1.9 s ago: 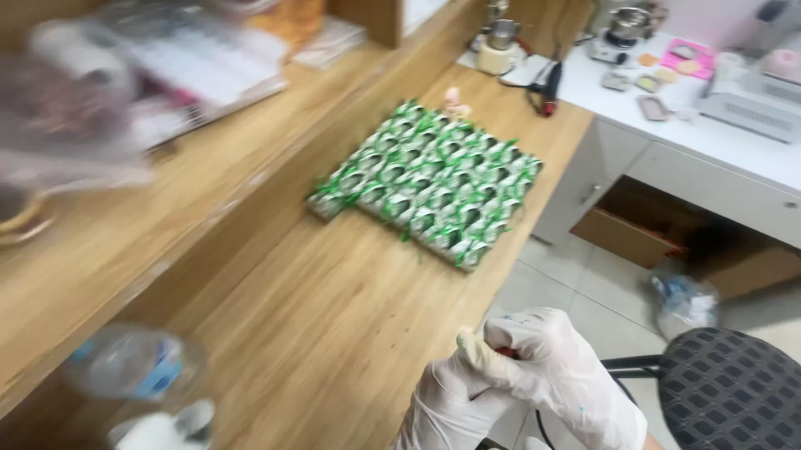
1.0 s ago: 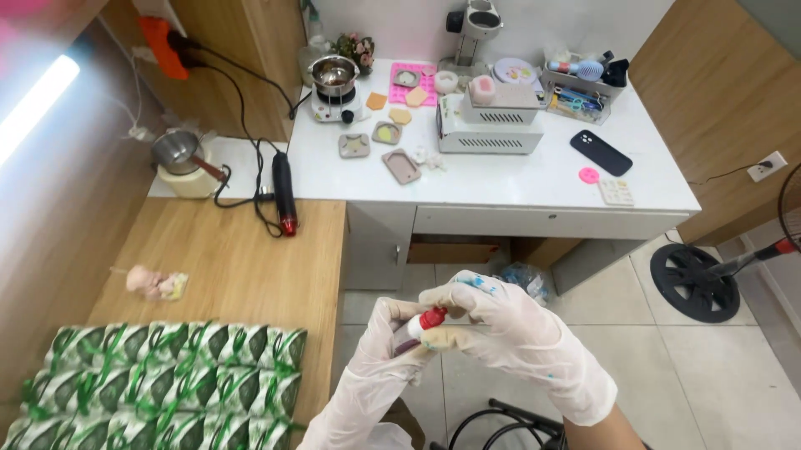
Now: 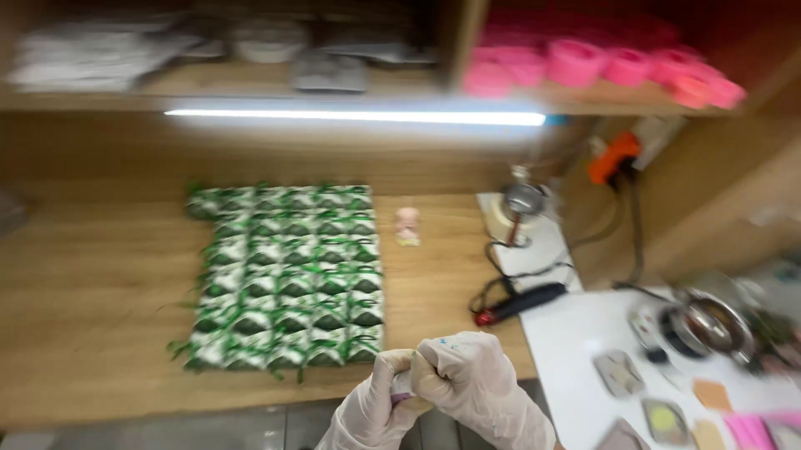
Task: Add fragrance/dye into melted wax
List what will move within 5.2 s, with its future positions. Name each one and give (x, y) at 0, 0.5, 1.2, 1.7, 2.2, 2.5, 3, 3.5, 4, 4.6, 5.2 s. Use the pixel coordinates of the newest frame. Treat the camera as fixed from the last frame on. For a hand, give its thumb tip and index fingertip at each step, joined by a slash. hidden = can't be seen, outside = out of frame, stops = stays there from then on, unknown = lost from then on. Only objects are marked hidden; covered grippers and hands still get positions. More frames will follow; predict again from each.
small dye bottle with red cap: (403, 386) (126, 382) outside outside outside outside hidden hidden hidden hidden hidden
left hand: (423, 396)/(413, 362) (163, 385)/(119, 356) outside outside outside outside outside outside outside outside outside
right hand: (415, 368)/(436, 376) (114, 356)/(137, 358) outside outside outside outside outside outside outside outside outside

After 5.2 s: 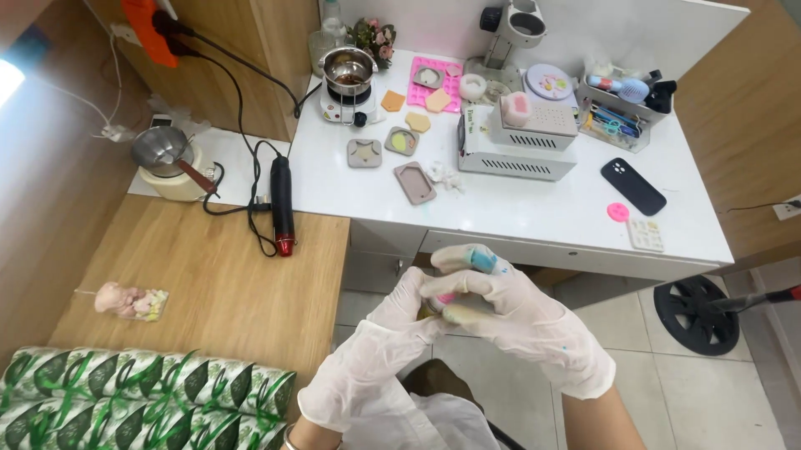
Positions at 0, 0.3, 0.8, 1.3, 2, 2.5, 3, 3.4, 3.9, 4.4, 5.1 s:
small dye bottle with pink neck: (436, 304) (426, 201) (359, 139) (317, 108) (307, 109) (309, 100) (326, 92) (324, 91) (322, 91) (320, 90) (292, 130)
small pink bottle cap: (447, 297) (427, 176) (409, 69) (434, 179) hidden hidden hidden hidden hidden hidden (411, 156)
gold stirring spoon: hidden hidden (348, 52) (348, 52) (330, 57) (329, 31) (347, 44) (348, 41) (347, 36) (346, 35) (351, 68)
left hand: (451, 319)/(442, 291) (438, 212)/(430, 188) (371, 143)/(365, 131) (320, 120)/(310, 103) (318, 116)/(308, 101) (314, 104)/(307, 91) (332, 99)/(324, 84) (331, 98)/(323, 85) (331, 95)/(321, 84) (328, 95)/(319, 84) (292, 139)/(286, 128)
right hand: (446, 319)/(429, 291) (444, 194)/(430, 184) (417, 125)/(408, 114) (438, 201)/(436, 198) (353, 128)/(357, 129) (373, 89)/(368, 98) (407, 92)/(393, 103) (407, 93)/(392, 103) (406, 91)/(390, 100) (405, 90)/(389, 99) (384, 107)/(379, 115)

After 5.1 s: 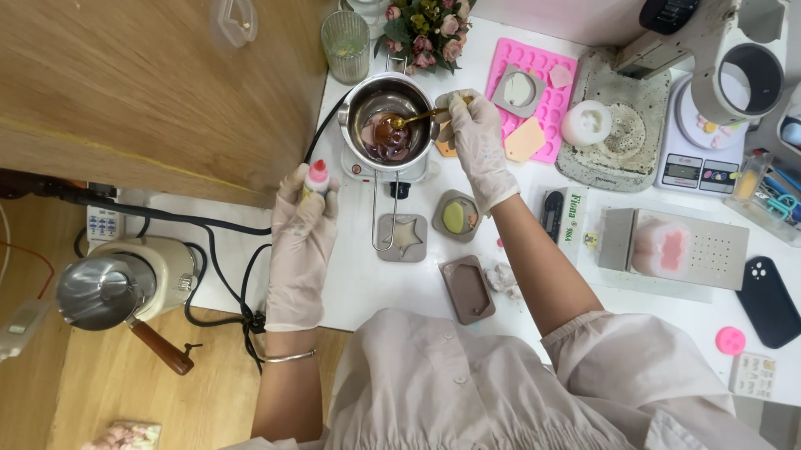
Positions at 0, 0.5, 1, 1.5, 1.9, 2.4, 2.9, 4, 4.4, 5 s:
small dye bottle with pink neck: (315, 183) (331, 217) (331, 220) (328, 226) (331, 228) stops
left hand: (316, 198)/(305, 170) (337, 232)/(329, 202) (339, 235)/(326, 205) (346, 240)/(325, 208) (350, 242)/(327, 211) stops
right hand: (451, 97)/(440, 104) (444, 97)/(432, 106) (436, 97)/(426, 110) (433, 101)/(423, 110) (435, 101)/(425, 111) (432, 101)/(422, 110) (428, 106)/(419, 114) (428, 103)/(417, 110) (422, 104)/(413, 112) (427, 98)/(417, 106)

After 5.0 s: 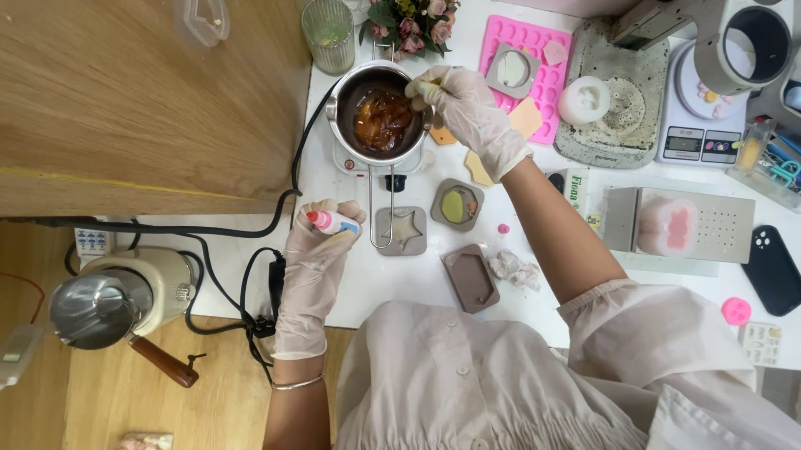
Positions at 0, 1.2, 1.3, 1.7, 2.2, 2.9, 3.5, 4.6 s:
gold stirring spoon: (411, 98) (419, 103) (413, 96) (422, 93) (423, 98) (409, 93) (424, 93) (412, 114)
right hand: (423, 82)/(412, 91) (429, 80)/(421, 93) (433, 80)/(424, 91) (436, 79)/(425, 89) (434, 85)/(424, 93) (428, 85)/(418, 92) (442, 77)/(434, 87) (430, 110)/(427, 108)

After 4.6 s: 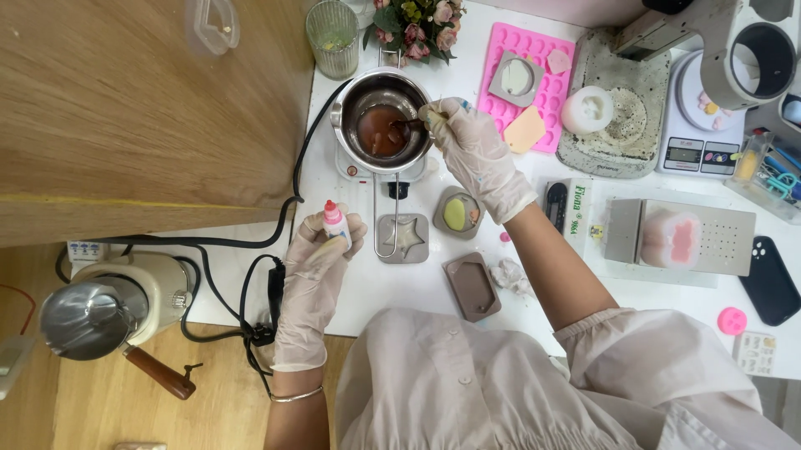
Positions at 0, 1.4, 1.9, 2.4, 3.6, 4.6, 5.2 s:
right hand: (431, 119)/(428, 116) (426, 124)/(417, 128) (437, 108)/(432, 109) (428, 116)/(420, 121) (429, 97)/(424, 106) (423, 108)/(417, 119) (426, 110)/(416, 115)

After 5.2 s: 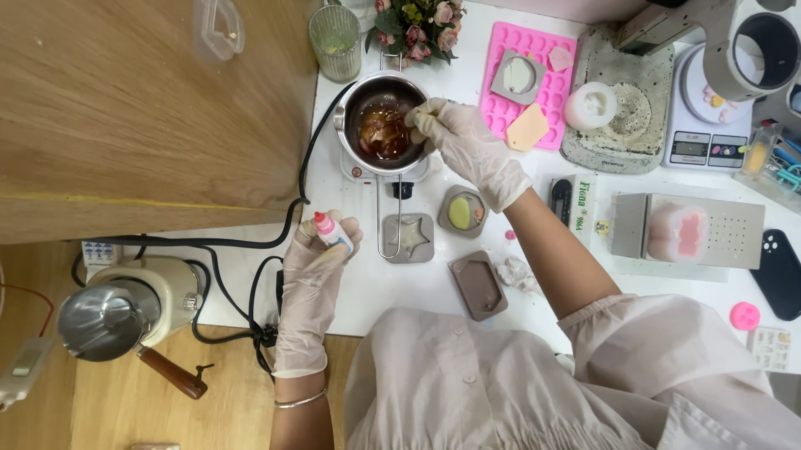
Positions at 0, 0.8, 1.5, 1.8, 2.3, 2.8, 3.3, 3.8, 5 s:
gold stirring spoon: (411, 122) (418, 120) (420, 115) (420, 127) (425, 118) (419, 109) (413, 106) (417, 119) (424, 119)
left hand: (337, 248)/(324, 223) (336, 251)/(328, 227) (342, 250)/(327, 228) (343, 250)/(328, 226) (347, 248)/(333, 224) stops
right hand: (420, 109)/(412, 115) (431, 111)/(421, 119) (436, 107)/(424, 113) (432, 112)/(423, 118) (433, 105)/(425, 115) (432, 105)/(423, 111) (429, 107)/(419, 111) (426, 109)/(419, 114) (446, 116)/(437, 115)

